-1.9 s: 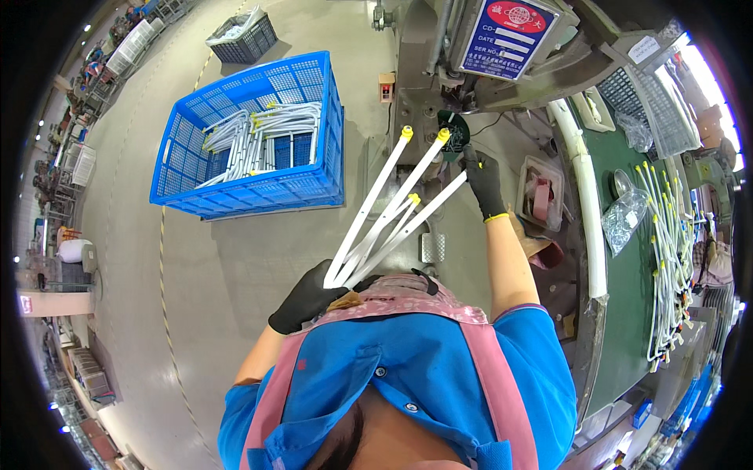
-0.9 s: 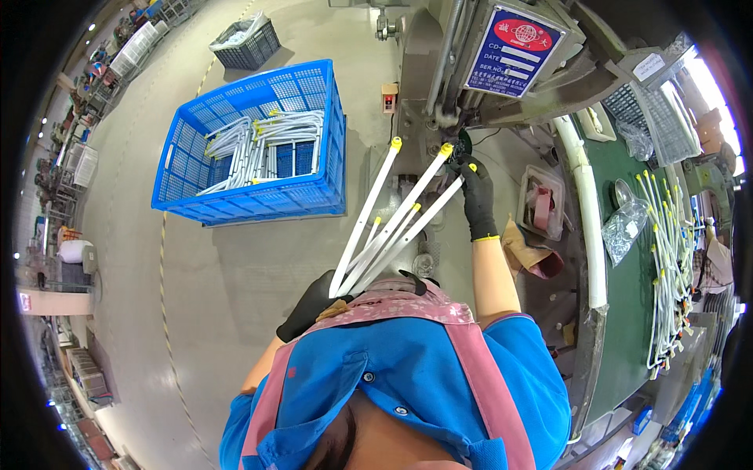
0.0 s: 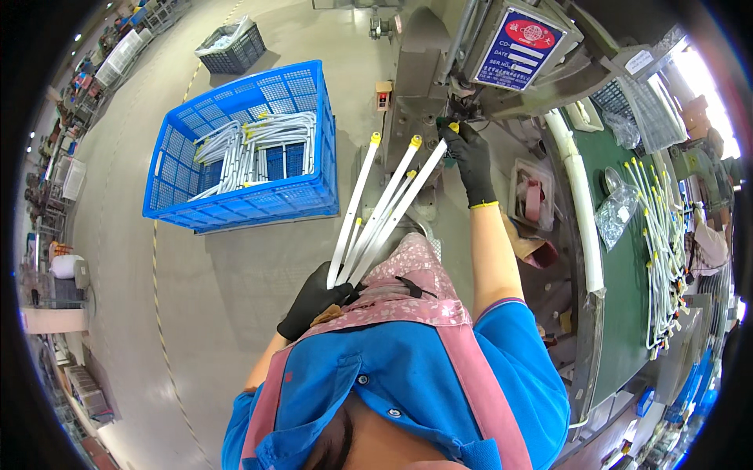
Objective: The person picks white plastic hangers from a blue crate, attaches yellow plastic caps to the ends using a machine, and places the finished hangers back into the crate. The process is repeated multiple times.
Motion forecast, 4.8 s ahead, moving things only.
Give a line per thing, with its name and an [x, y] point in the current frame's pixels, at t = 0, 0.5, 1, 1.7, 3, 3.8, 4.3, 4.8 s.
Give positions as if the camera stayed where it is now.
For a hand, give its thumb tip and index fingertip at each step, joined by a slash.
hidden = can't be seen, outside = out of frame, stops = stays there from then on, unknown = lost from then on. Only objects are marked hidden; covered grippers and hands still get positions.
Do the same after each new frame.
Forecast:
bundle of white U-shaped hangers with yellow caps: [374, 221] [377, 223] [374, 227] [368, 219] [389, 238] [385, 242] [389, 240] [399, 238]
left hand: [350, 285]/[347, 271] [349, 287]/[347, 274] [341, 290]/[341, 270] [350, 281]/[345, 266] [377, 317]/[371, 308] [376, 327]/[368, 320] [384, 325]/[374, 313] [395, 309]/[393, 293]
right hand: [448, 130]/[445, 122] [441, 130]/[439, 128] [436, 131]/[432, 126] [433, 127]/[434, 124] [432, 151]/[427, 130] [429, 146]/[424, 137] [420, 138]/[416, 129] [418, 146]/[419, 151]

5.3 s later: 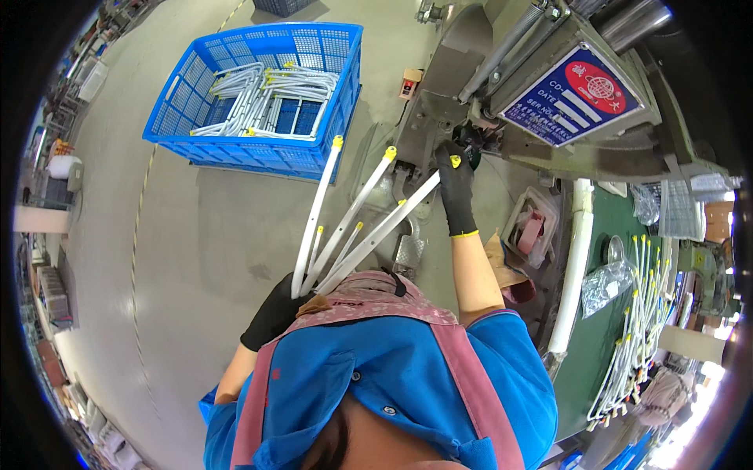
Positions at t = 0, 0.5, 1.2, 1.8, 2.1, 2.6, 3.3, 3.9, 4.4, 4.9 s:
bundle of white U-shaped hangers with yellow caps: [349, 226] [362, 223] [361, 210] [381, 200] [408, 236] [440, 248] [422, 246] [383, 246] [392, 250] [391, 245]
left hand: [314, 292]/[315, 281] [325, 284]/[325, 269] [328, 272]/[334, 259] [369, 210]/[403, 159] [350, 249]/[395, 229] [324, 305]/[363, 292] [384, 287]/[393, 270] [345, 298]/[352, 283] [339, 305]/[344, 285] [344, 306]/[351, 285]
right hand: [438, 150]/[442, 144] [434, 218]/[431, 214] [392, 242]/[384, 242] [433, 280]/[386, 266] [502, 247]/[470, 224] [535, 214]/[521, 200] [400, 288]/[385, 277] [460, 139]/[458, 127] [454, 175]/[453, 159] [450, 156]/[456, 158]

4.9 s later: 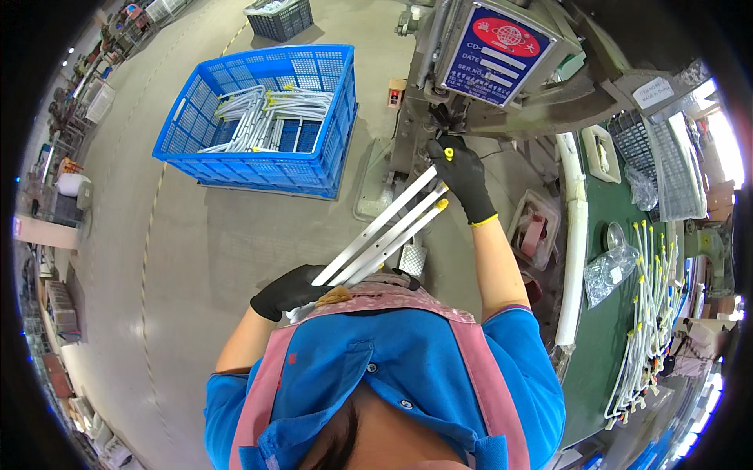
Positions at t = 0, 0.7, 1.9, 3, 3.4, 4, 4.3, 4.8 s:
bundle of white U-shaped hangers with yellow caps: [380, 235] [374, 218] [366, 224] [371, 221] [359, 220] stops
left hand: [337, 294]/[344, 276] [328, 280]/[334, 275] [320, 274]/[329, 270] [323, 267]/[334, 258] [316, 263]/[327, 259] [305, 270]/[318, 264] [298, 277]/[313, 267] [302, 279]/[317, 267]
right hand: [431, 149]/[438, 153] [420, 146]/[426, 135] [428, 152]/[431, 151] [444, 171]/[446, 169] [442, 153]/[451, 145] [439, 150]/[447, 142] [439, 166]/[443, 160] [439, 177]/[440, 174]

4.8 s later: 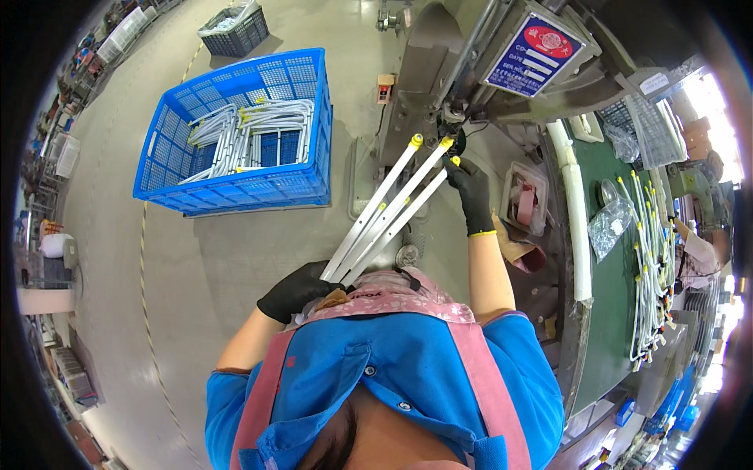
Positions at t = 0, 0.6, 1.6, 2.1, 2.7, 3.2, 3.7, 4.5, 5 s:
bundle of white U-shaped hangers with yellow caps: [382, 220] [379, 218] [374, 220] [378, 217] [440, 387] outside outside outside [411, 453]
left hand: [342, 291]/[351, 276] [348, 281]/[354, 271] [342, 287]/[347, 276] [350, 275]/[354, 259] [381, 319]/[348, 290] outside outside outside [440, 409]/[440, 411]
right hand: [449, 165]/[448, 162] [452, 134]/[455, 124] [446, 160]/[444, 154] [445, 184]/[438, 185] [409, 253]/[398, 259] [476, 414]/[451, 427] [446, 466]/[440, 467] [453, 443]/[441, 447] [368, 382]/[357, 375]

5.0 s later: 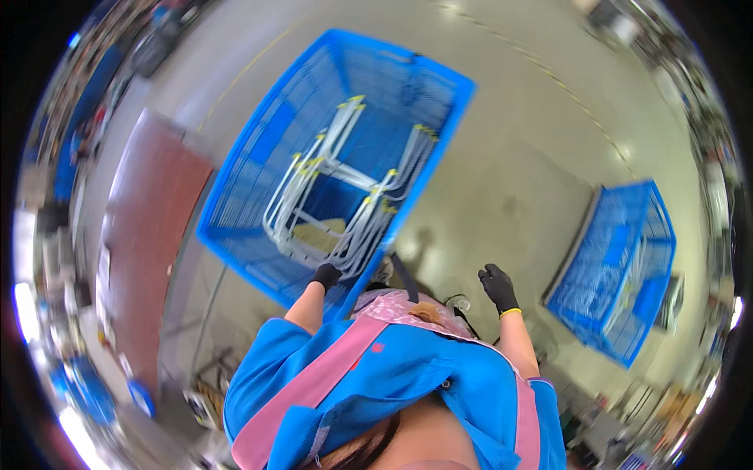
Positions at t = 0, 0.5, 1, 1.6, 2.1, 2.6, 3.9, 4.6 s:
bundle of white U-shaped hangers with yellow caps: [318, 223] [397, 191] hidden hidden hidden hidden hidden hidden
bundle of white U-shaped hangers with yellow caps: hidden hidden hidden [630, 261] [620, 260] [654, 279] [675, 357] [640, 333]
left hand: [336, 281]/[334, 280] [475, 235]/[473, 234] [562, 265]/[560, 261] [620, 271]/[621, 262] [607, 251]/[613, 246] [642, 267]/[641, 266] [635, 322]/[631, 326] [623, 325]/[616, 326]
right hand: [477, 274]/[484, 267] [515, 359]/[513, 361] [556, 350]/[552, 350] [576, 337]/[571, 348] [576, 339]/[572, 352] [573, 337]/[568, 347] [683, 392]/[691, 368] [604, 309]/[598, 297]

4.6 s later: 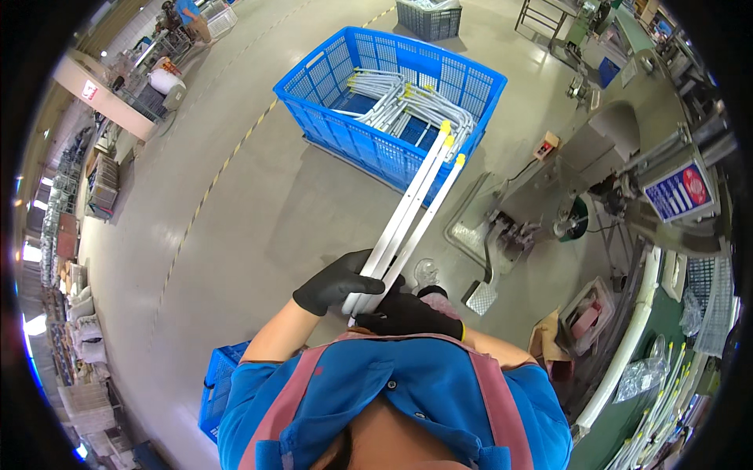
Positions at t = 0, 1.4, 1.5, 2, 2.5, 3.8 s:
bundle of white U-shaped hangers with yellow caps: [402, 229] [535, 279] [530, 278] [518, 278] [508, 275] [515, 264]
left hand: [382, 289]/[400, 264] [462, 336]/[460, 318] [455, 332]/[455, 316] [441, 319]/[442, 317] [445, 304]/[445, 302] [448, 301]/[451, 296]
right hand: [364, 316]/[357, 305] [579, 218]/[579, 208] [577, 219]/[580, 208] [568, 208]/[567, 203] [563, 213]/[560, 210] [584, 233]/[583, 229]

